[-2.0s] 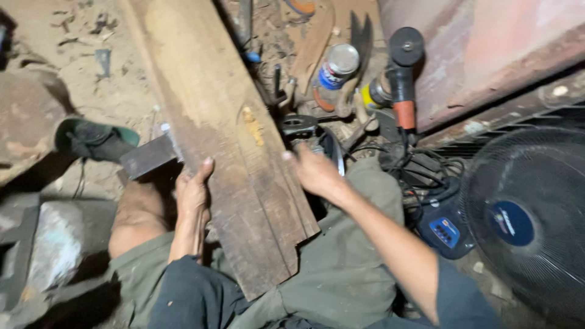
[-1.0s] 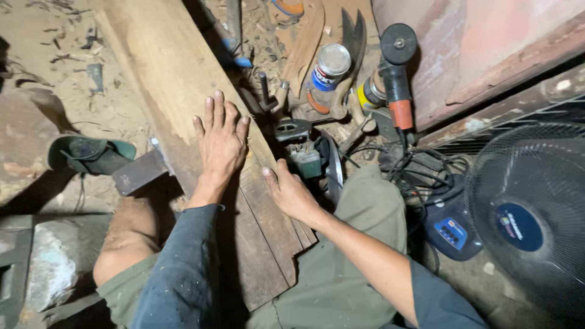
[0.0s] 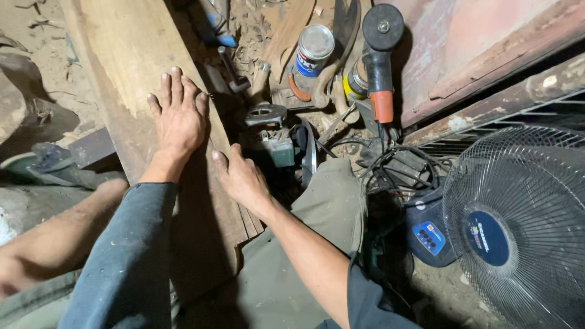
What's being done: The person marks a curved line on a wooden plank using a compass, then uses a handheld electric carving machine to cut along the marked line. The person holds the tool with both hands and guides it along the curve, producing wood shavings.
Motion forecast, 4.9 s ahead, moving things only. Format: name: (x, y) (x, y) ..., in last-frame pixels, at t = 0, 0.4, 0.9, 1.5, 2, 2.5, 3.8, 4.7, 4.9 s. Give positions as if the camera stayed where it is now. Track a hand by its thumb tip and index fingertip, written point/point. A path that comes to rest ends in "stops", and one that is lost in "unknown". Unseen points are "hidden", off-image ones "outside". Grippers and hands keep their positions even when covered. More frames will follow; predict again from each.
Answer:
long wooden plank with a marked curve: (142, 78) (146, 77) (142, 70) (135, 65) (136, 70) (131, 77) (141, 82) (134, 67) (133, 71)
left hand: (203, 99)/(187, 79) (209, 101)/(192, 81) (207, 98)/(192, 79) (209, 96)/(192, 75) (209, 99)/(193, 80) (187, 115)/(177, 100) (168, 134)/(119, 114) (180, 137)/(119, 107) (184, 139)/(123, 111)
right hand: (216, 154)/(234, 157) (222, 155)/(238, 158) (218, 151)/(237, 157) (221, 144)/(237, 152) (216, 124)/(230, 124) (215, 126)/(226, 128) (205, 132)/(219, 99) (201, 125)/(196, 113) (211, 126)/(186, 106)

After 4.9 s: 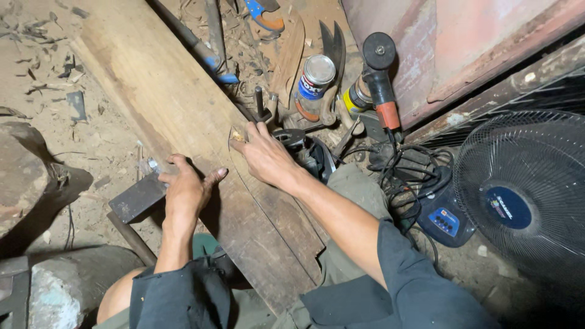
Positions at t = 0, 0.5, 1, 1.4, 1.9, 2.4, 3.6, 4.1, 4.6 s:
long wooden plank with a marked curve: (178, 114) (182, 114) (186, 116) (186, 113) (187, 120) (190, 134) (192, 130) (198, 124) (195, 122)
left hand: (227, 168)/(165, 152) (226, 171)/(166, 153) (228, 171)/(168, 154) (228, 170)/(169, 152) (229, 171)/(172, 155) (234, 167)/(187, 161) (240, 180)/(201, 171) (240, 185)/(203, 172) (250, 190)/(201, 167)
right hand: (255, 153)/(230, 138) (255, 155)/(237, 148) (254, 155)/(238, 134) (254, 157)/(242, 142) (258, 154)/(249, 146) (258, 151)/(252, 140) (262, 156)/(260, 142) (263, 157)/(258, 137) (263, 160)/(256, 143)

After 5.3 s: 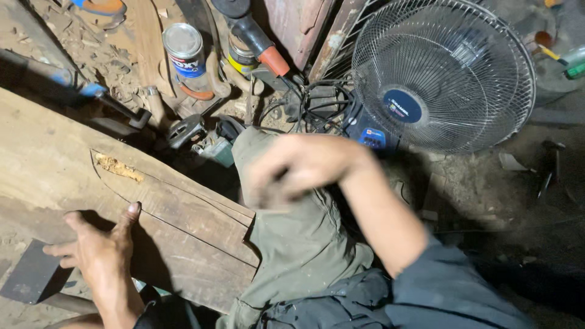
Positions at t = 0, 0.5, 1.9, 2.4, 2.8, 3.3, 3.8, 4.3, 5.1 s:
long wooden plank with a marked curve: (50, 164) (36, 172) (42, 192) (33, 221) (8, 232) outside (32, 232) (11, 227) (26, 200)
yellow metal C-clamp: hidden hidden hidden hidden hidden (65, 178) (65, 178) (57, 181) (142, 152)
left hand: (138, 211)/(68, 216) (140, 214)/(67, 219) (134, 216)/(76, 225) (73, 279)/(65, 301) (65, 276)/(87, 264) (50, 277)/(81, 259) (95, 286)/(111, 274) (85, 272)/(105, 250) (89, 241)/(92, 255)
right hand: (285, 201)/(265, 201) (122, 168)/(144, 153) (140, 162)/(155, 159) (107, 248)/(87, 205) outside/(14, 250) outside outside (24, 162)/(29, 162) (161, 179)/(164, 164)

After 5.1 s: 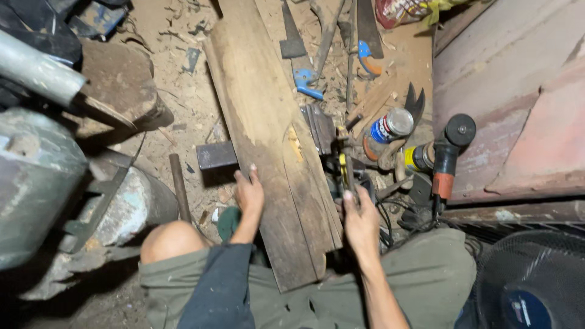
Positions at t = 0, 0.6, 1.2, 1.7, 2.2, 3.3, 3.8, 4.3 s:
long wooden plank with a marked curve: (261, 119) (284, 125) (274, 114) (271, 101) (273, 108) (279, 122) stops
yellow metal C-clamp: (344, 166) (346, 195) (369, 63) (337, 86) (314, 89) (317, 94) (320, 90) (324, 86)
left hand: (253, 168)/(238, 173) (269, 164)/(256, 164) (260, 165)/(253, 167) (261, 156)/(251, 161) (260, 156)/(243, 160) (329, 213)/(323, 190) (304, 76)/(302, 54) (299, 58)/(296, 35)
right hand: (346, 196)/(351, 187) (358, 213)/(358, 206) (403, 103)/(391, 82) (359, 72)/(361, 73) (320, 71)/(321, 70) (281, 69)/(288, 53) (314, 51)/(320, 3) (338, 90)/(342, 74)

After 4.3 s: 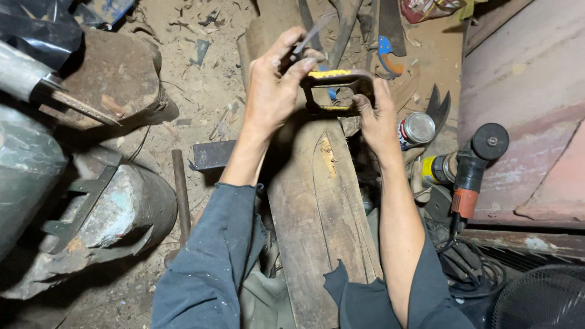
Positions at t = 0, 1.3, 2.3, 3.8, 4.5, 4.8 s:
left hand: (310, 58)/(307, 29) (322, 77)/(321, 45) (312, 105)/(329, 60) (331, 83)/(328, 54) (339, 74)/(322, 38) (321, 73)/(322, 55)
right hand: (354, 94)/(360, 75) (360, 99)/(365, 79) (359, 98)/(357, 90) (367, 95)/(363, 83) (351, 105)/(361, 80) (351, 103)/(359, 82)

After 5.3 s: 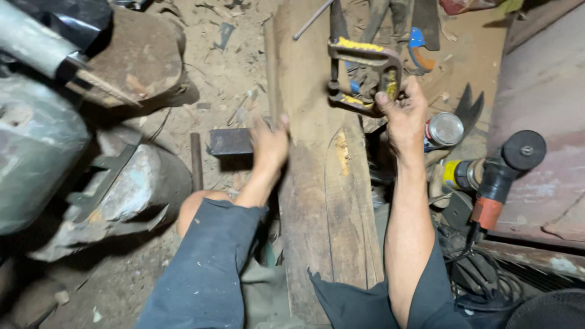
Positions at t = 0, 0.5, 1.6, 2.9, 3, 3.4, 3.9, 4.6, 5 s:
long wooden plank with a marked curve: (313, 117) (259, 132) (264, 130) (266, 123) stops
yellow metal C-clamp: (364, 73) (372, 58) (302, 85) (304, 84) (306, 81) (305, 81) (300, 80) (293, 73) (289, 70)
left hand: (286, 117)/(262, 115) (242, 176)/(229, 185) (246, 161)/(221, 165) (296, 104)/(284, 77) (298, 93)/(289, 74) (302, 82)/(292, 67) (297, 80)/(296, 84) (297, 88)/(298, 83) (295, 77)/(287, 50)
right hand: (376, 90)/(388, 87) (369, 77)/(380, 71) (313, 84)/(310, 72) (310, 90)/(306, 82) (311, 90)/(306, 83) (302, 91)/(316, 64) (310, 68)/(314, 36) (294, 66)/(278, 51) (319, 77)/(315, 57)

